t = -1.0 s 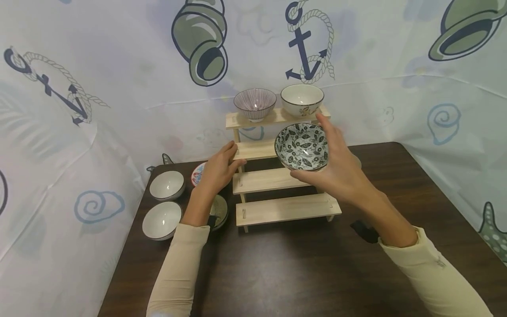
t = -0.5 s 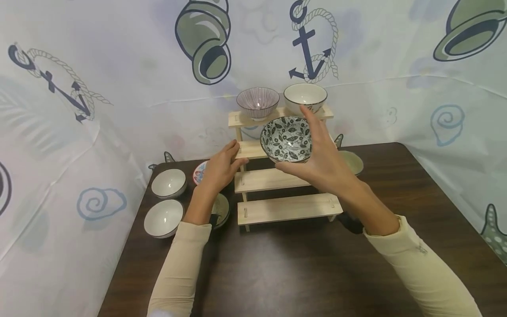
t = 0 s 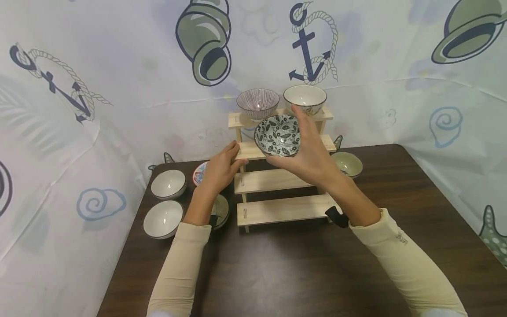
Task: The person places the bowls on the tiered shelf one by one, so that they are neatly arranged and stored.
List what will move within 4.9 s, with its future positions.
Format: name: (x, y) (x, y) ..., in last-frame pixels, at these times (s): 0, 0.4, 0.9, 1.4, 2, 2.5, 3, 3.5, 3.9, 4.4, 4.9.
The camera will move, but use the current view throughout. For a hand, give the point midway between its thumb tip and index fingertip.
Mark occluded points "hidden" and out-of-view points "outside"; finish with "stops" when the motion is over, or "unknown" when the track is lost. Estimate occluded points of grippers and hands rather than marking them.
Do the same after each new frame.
black-and-white leaf-patterned bowl: (278, 137) (272, 133) (265, 134) (261, 137) (260, 140) stops
right hand: (271, 131) (266, 127) (259, 128) (255, 131) (253, 133) (252, 134) (253, 138) (272, 144) (291, 145) (305, 148) (318, 149)

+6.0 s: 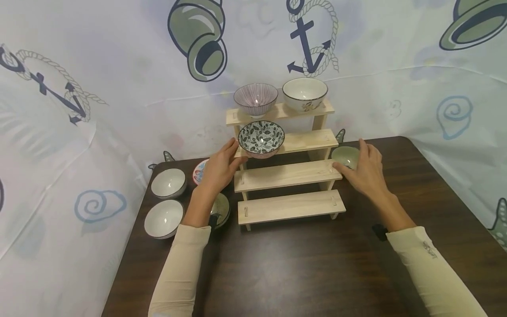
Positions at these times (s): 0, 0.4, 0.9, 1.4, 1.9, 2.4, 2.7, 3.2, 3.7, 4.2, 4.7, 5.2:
green bowl with fish design: (345, 159) (345, 159) (342, 159) (342, 158) (346, 161) (358, 157) (365, 153) (370, 152) (372, 158) (374, 164) (372, 169) hidden
right hand: (341, 150) (343, 149) (340, 156) (341, 158) (343, 157) (355, 153) (361, 148) (369, 147) (371, 149) (370, 151) (371, 152) (363, 156)

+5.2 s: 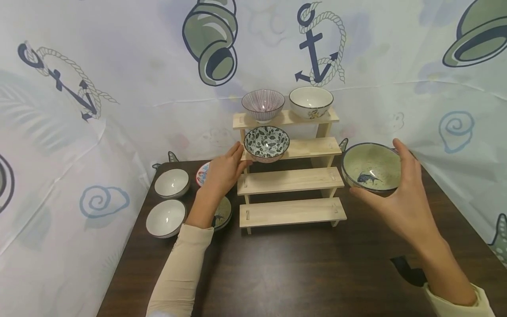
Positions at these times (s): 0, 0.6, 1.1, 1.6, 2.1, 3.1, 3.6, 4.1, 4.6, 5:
green bowl with fish design: (372, 169) (358, 168) (345, 165) (334, 161) (328, 152) (319, 143) (317, 141) stops
right hand: (367, 165) (352, 165) (338, 160) (327, 155) (321, 147) (312, 137) (311, 136) (308, 135) (308, 134) (317, 140)

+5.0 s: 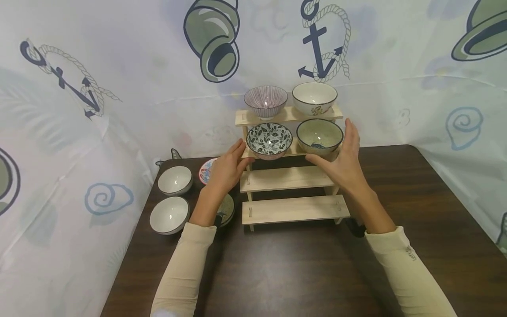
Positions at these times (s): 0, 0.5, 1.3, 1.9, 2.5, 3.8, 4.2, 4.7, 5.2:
green bowl with fish design: (225, 210) (225, 210) (225, 210) (225, 210) (219, 208) (224, 201) (226, 197) (237, 197) (252, 190)
left hand: (243, 151) (244, 150) (221, 184) (218, 206) (219, 208) (223, 205) (226, 202) (234, 200) (247, 194)
right hand: (321, 137) (333, 162) (332, 166) stops

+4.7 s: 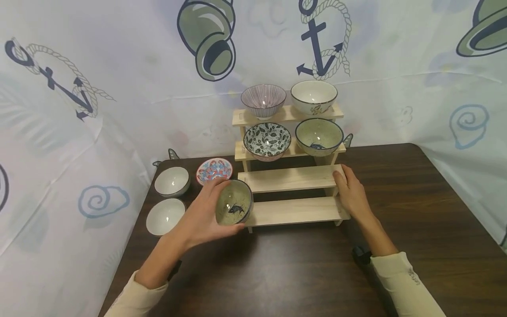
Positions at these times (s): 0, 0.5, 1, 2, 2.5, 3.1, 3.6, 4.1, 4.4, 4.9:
green bowl with fish design: (231, 203) (246, 197) (257, 196) (279, 190) (288, 189) (299, 187) (305, 186) (311, 184) (314, 182) (317, 179)
left hand: (232, 202) (244, 197) (256, 196) (278, 191) (287, 190) (298, 189) (303, 187) (309, 185) (311, 182) (315, 181)

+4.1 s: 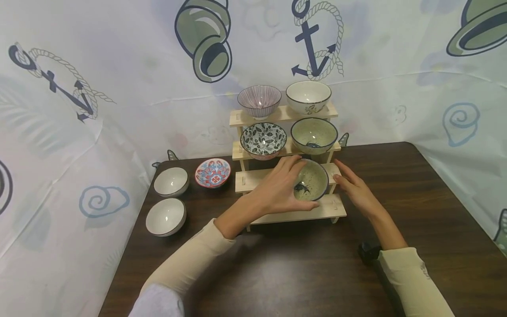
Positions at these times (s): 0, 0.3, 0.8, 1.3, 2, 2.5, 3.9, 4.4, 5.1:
green bowl with fish design: (307, 181) (310, 180) (313, 177) (316, 174) stops
left hand: (305, 182) (307, 180) (310, 178) (313, 176) (315, 178) (311, 180) (281, 189) (254, 182) (235, 176)

